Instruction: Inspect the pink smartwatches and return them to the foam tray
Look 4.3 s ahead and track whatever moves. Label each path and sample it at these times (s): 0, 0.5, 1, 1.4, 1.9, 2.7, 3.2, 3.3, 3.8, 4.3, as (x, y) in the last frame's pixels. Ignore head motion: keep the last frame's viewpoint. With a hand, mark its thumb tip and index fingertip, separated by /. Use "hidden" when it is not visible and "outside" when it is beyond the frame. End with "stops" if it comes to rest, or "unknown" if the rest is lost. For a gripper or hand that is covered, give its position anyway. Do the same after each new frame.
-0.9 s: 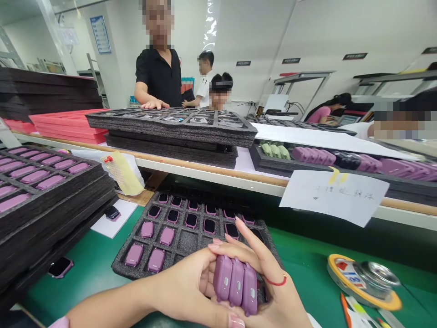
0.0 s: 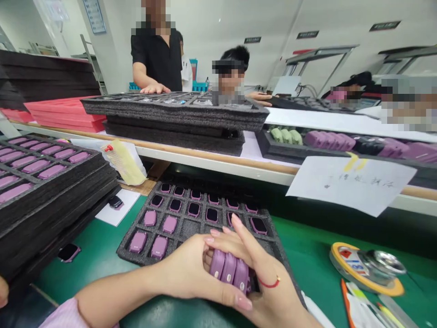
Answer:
stack of pink smartwatches: (230, 271) (225, 279) (229, 286) (230, 285) (234, 277) (233, 277) (227, 280) (228, 284) (243, 276) (237, 277)
left hand: outside/(248, 288) (247, 316)/(243, 290) (249, 316)/(253, 270) (241, 301)/(258, 271) (248, 324)/(249, 241) outside/(261, 279) (247, 320)/(249, 266) (250, 319)/(254, 269) outside/(222, 214) (245, 289)/(249, 270)
right hand: (215, 288)/(230, 227) (214, 285)/(226, 238) (246, 301)/(240, 223) (261, 287)/(228, 233) (212, 298)/(235, 212) (215, 287)/(247, 218) (269, 287)/(251, 213) (280, 275)/(238, 211) (219, 280)/(244, 217) (218, 276)/(239, 225)

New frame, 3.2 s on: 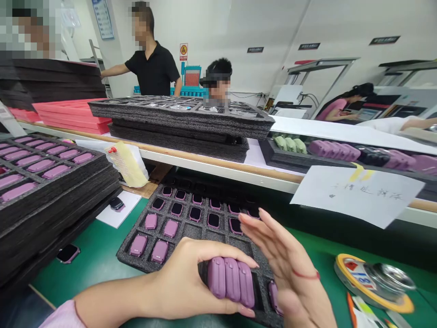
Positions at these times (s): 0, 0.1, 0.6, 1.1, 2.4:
stack of pink smartwatches: (231, 281) (233, 285) (249, 277) (243, 278) (238, 300)
left hand: (252, 323)/(256, 267) (256, 322)/(261, 271) outside/(227, 213) (252, 292)/(255, 272) outside/(282, 300)
right hand: (279, 291)/(258, 214) (291, 280)/(244, 211) (223, 280)/(251, 217) (223, 277)/(246, 225) (224, 318)/(227, 219)

